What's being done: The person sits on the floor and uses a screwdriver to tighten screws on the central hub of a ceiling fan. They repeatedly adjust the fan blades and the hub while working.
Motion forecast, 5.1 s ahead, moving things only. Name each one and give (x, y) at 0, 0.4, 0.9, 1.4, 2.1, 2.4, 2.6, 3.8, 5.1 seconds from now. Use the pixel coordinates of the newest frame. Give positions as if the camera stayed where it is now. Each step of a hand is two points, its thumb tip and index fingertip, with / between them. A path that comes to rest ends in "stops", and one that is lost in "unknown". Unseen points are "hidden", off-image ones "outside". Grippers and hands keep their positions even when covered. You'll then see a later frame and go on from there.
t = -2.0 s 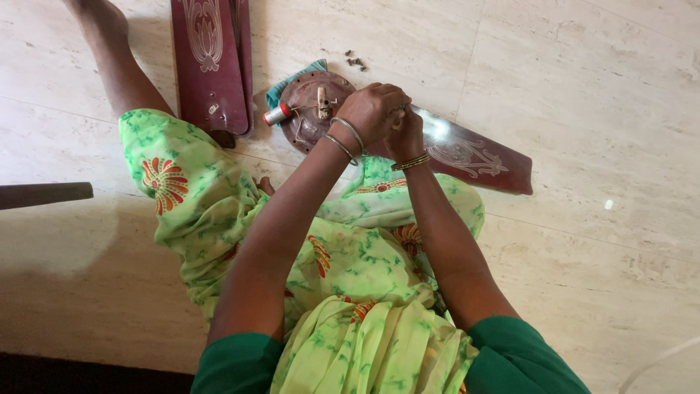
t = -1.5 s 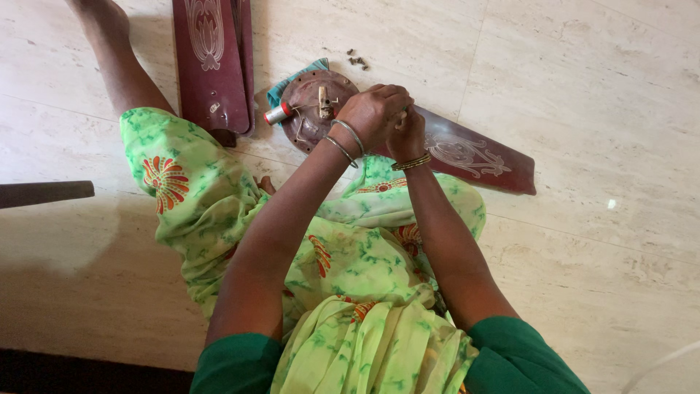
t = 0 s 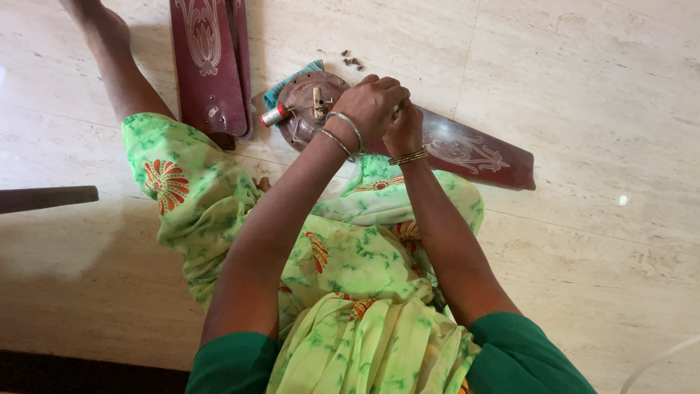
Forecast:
green-handled screwdriver: (398, 107) (397, 109) (397, 112) (397, 112) (390, 107) (388, 105) (388, 107) (381, 103) (394, 111)
left hand: (390, 110)/(403, 101) (393, 110)/(402, 105) (394, 113)/(406, 109) (391, 112)/(408, 106) (390, 111)/(391, 98) (398, 113)/(388, 94) (400, 106)/(401, 89) (393, 109)/(393, 84) (345, 156)/(344, 143)
right hand: (377, 109)/(390, 103) (377, 109)/(390, 109) (375, 109)/(391, 105) (375, 110)/(390, 105) (377, 109)/(381, 101) (370, 114)/(377, 109) (368, 115)/(374, 111) (372, 113)/(377, 113) (381, 122)/(381, 113)

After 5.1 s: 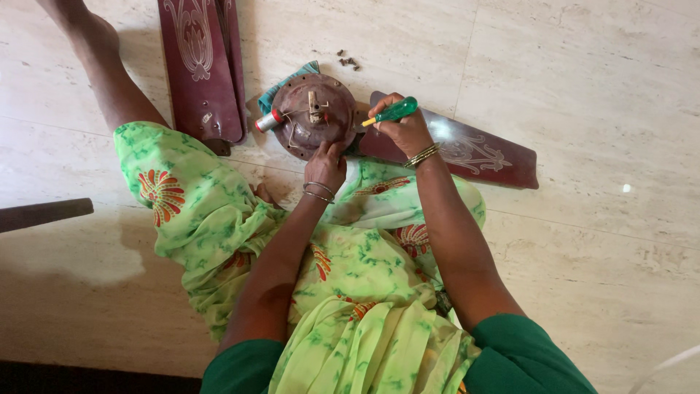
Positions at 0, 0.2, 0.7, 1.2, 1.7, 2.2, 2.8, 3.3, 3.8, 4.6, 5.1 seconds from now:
green-handled screwdriver: (390, 113) (394, 121) (396, 125) (410, 129) (422, 157) (409, 156) (409, 153) (408, 153) (410, 151) (404, 151) (387, 152)
maroon fan blade: (453, 144) (453, 144) (453, 144) (453, 144) (437, 149) (441, 146) (444, 145) (449, 141) stops
round fan motor hub: (314, 116) (314, 116) (314, 116) (314, 116) (314, 116) (314, 116) (314, 116) (294, 123) (291, 124) (283, 122) (286, 120)
teal striped cloth: (283, 84) (283, 84) (283, 84) (283, 84) (283, 84) (283, 84) (283, 84) (255, 89) (261, 88) (272, 81) (272, 79)
left hand: (344, 158)/(342, 145) (345, 154)/(342, 138) (357, 144)/(355, 133) (340, 152)/(337, 145) (351, 172)/(351, 159) (360, 168)/(364, 152) (362, 164)/(358, 144) (368, 152)/(358, 133) (355, 152)/(351, 148) (327, 181)/(330, 165) (326, 189)/(329, 182)
right hand: (378, 124)/(378, 115) (382, 128)/(383, 119) (384, 133)/(386, 124) (402, 134)/(408, 126) (410, 145)/(413, 141) (393, 155)/(393, 153) (393, 151)/(394, 147) (391, 149)/(393, 145) (393, 149)/(394, 141) (390, 149)/(391, 142) (374, 159)/(376, 150)

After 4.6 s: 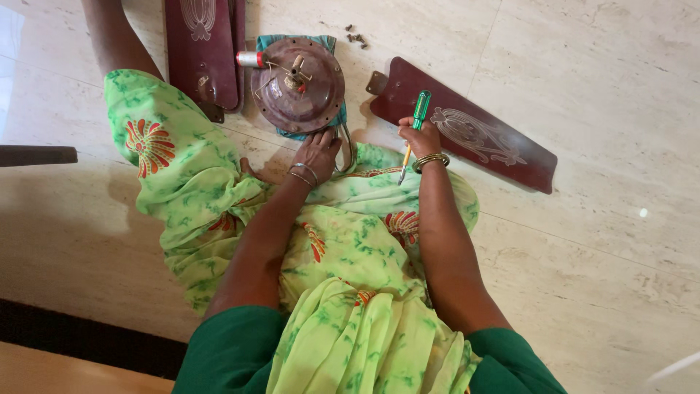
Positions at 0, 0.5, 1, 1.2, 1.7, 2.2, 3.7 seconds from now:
green-handled screwdriver: (413, 134) (397, 133) (398, 132) (397, 132) (375, 128) (353, 125) (407, 114)
left hand: (332, 156)/(337, 140) (331, 164)/(335, 157) (319, 159)/(317, 147) (332, 151)/(327, 148) (327, 159)/(327, 153) (315, 152)/(316, 149) (311, 151)/(309, 145)
right hand: (400, 130)/(401, 123) (383, 138)/(386, 130) (384, 138)/(387, 129) (383, 138)/(386, 129) (366, 141)/(370, 136) (342, 138)/(351, 135) (399, 129)/(412, 112)

